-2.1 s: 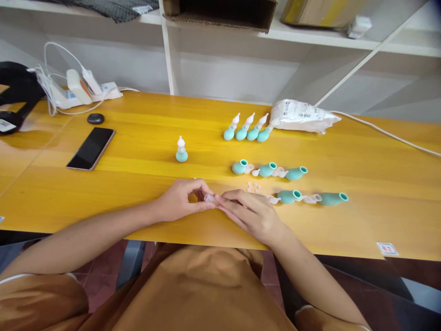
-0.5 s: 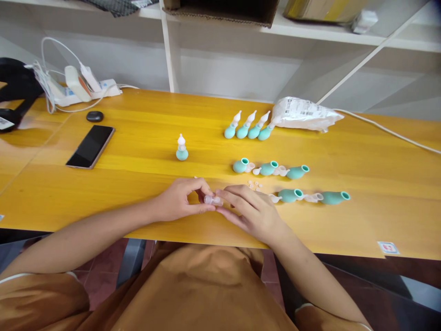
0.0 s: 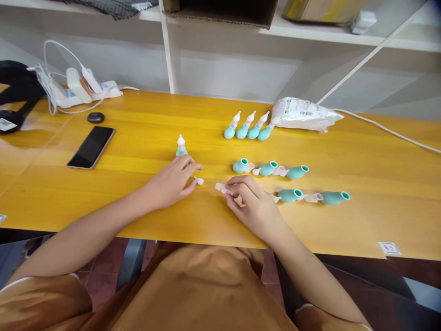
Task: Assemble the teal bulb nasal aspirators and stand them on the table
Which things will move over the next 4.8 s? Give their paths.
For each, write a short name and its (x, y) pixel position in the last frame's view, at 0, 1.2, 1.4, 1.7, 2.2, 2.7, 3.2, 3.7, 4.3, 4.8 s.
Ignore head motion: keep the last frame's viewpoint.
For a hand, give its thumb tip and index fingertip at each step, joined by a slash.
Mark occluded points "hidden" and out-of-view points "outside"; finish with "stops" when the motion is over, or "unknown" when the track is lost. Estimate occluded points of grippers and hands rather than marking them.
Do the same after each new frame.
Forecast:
clear plastic collar: (221, 188) (224, 193) (224, 194) (224, 198) (218, 201) (218, 206) (219, 208) (221, 211) (221, 205) (218, 189)
translucent nozzle tip: (199, 181) (208, 193) (209, 195) (210, 197) (211, 200) (211, 206) (214, 207) (215, 210) (214, 203) (209, 190)
left hand: (195, 180)/(201, 174) (211, 199)/(213, 194) (212, 201)/(213, 197) (214, 203)/(214, 198) (215, 208)/(210, 200) (214, 211)/(207, 210) (211, 213)/(216, 213) (210, 218)/(219, 224) (218, 209)/(213, 205) (212, 194)/(211, 187)
right hand: (230, 192)/(226, 194) (226, 198)/(218, 193) (224, 200)/(221, 199) (224, 204)/(224, 203) (224, 207)/(216, 202) (227, 212)/(220, 211) (223, 215)/(223, 209) (223, 216)/(223, 210) (228, 212)/(225, 203) (244, 169)/(237, 155)

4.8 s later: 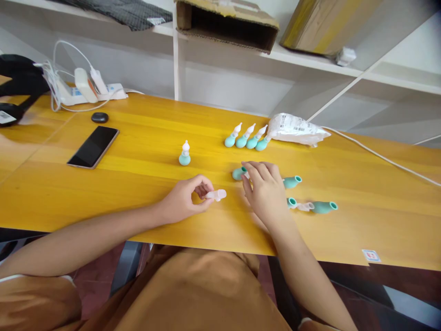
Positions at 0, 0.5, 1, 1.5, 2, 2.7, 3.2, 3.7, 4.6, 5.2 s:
teal aspirator bulb: (238, 174) (239, 182) (226, 201) (231, 201) (232, 200) (232, 206) (228, 210) (231, 212) (233, 215) (230, 212)
clear plastic collar: (220, 194) (218, 192) (216, 189) (214, 191) (217, 192) (218, 202) (216, 206) (217, 208) (218, 212) (217, 208)
translucent nozzle tip: (212, 195) (210, 194) (203, 189) (202, 187) (206, 189) (209, 200) (208, 203) (208, 203) (209, 210) (207, 205)
left hand: (215, 199)/(214, 192) (212, 198)/(215, 198) (207, 193)/(212, 187) (207, 192)/(207, 189) (211, 194)/(209, 191) (217, 205)/(211, 204) (217, 205)/(212, 206) (214, 209)/(210, 212) (212, 215)/(214, 214) (214, 210)/(213, 210)
right hand: (244, 176)/(239, 163) (238, 182)/(235, 178) (221, 208)/(222, 200) (226, 204)/(216, 185) (225, 204)/(221, 190) (224, 206)/(219, 199) (222, 211)/(218, 204) (221, 215)/(216, 208) (220, 220)/(216, 212) (221, 214)/(216, 205)

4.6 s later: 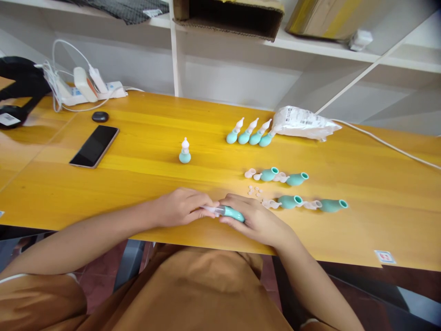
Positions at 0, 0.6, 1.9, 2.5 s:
teal aspirator bulb: (234, 214) (231, 210) (231, 210) (354, 156)
clear plastic collar: (218, 211) (218, 207) (218, 207) (350, 137)
translucent nozzle tip: (209, 209) (207, 204) (208, 204) (349, 125)
left hand: (212, 213)/(215, 212) (214, 208)/(213, 209) (212, 208)/(204, 212) (214, 209)/(218, 200)
right hand: (220, 219)/(217, 210) (221, 213)/(217, 203) (225, 211)/(220, 203) (325, 155)/(331, 145)

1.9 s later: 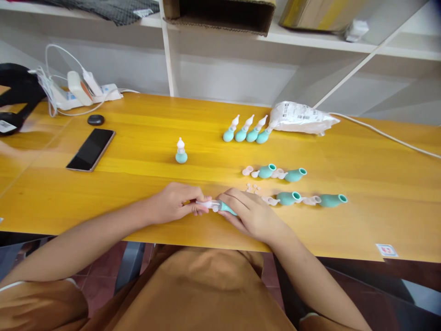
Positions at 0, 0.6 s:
teal aspirator bulb: (228, 209) (350, 150)
clear plastic collar: (215, 206) (345, 131)
translucent nozzle tip: (205, 204) (344, 119)
left hand: (209, 208)/(201, 211) (211, 208)/(216, 199)
right hand: (222, 210)/(217, 202) (320, 150)/(326, 140)

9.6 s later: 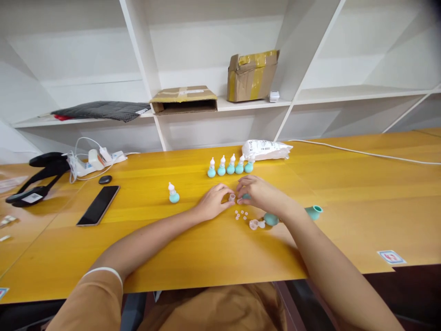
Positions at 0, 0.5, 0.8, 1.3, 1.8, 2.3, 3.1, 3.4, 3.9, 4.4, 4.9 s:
clear plastic collar: (232, 197) (207, 212) (203, 212) (199, 215) (200, 215) (198, 217) (194, 218) (192, 215) (192, 217) (194, 220) (195, 221)
translucent nozzle tip: (240, 200) (226, 192) (212, 204) (208, 211) (208, 212) (209, 215) (206, 218) (200, 214) (202, 217) (205, 220) (207, 222)
left hand: (234, 203)/(235, 197) (210, 217)/(211, 216) (207, 215)/(210, 212) (207, 218)/(207, 213) (207, 216)/(204, 213) (203, 224)/(205, 216) (210, 224)/(203, 221) (203, 220)/(201, 219) (202, 224)/(204, 221) (205, 226)/(207, 225) (207, 227)/(210, 226)
right hand: (239, 201)/(236, 200) (229, 192)/(227, 193) (216, 205)/(213, 206) (216, 213)/(212, 213) (215, 213)/(214, 214) (216, 218)/(206, 218) (208, 225)/(207, 219) (223, 203)/(219, 197) (236, 209)/(238, 213) (238, 211)/(237, 213) (231, 210)/(225, 213)

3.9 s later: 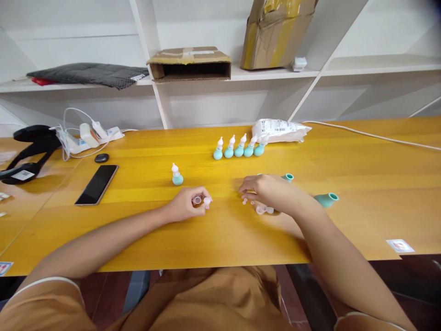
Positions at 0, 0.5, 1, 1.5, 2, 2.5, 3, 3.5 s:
translucent nozzle tip: (207, 200) (210, 204) (213, 206) (214, 209) (214, 209) (212, 204) stops
left hand: (206, 208)/(208, 205) (210, 210)/(211, 208) (211, 211)/(215, 210) (215, 214)/(211, 214) (216, 215)/(213, 214) (216, 211)/(213, 211) stops
right hand: (242, 193)/(243, 197) (244, 195)/(242, 197) (237, 194)/(231, 197) (220, 211)/(211, 211) (218, 211)/(213, 209) (217, 206)/(215, 207) stops

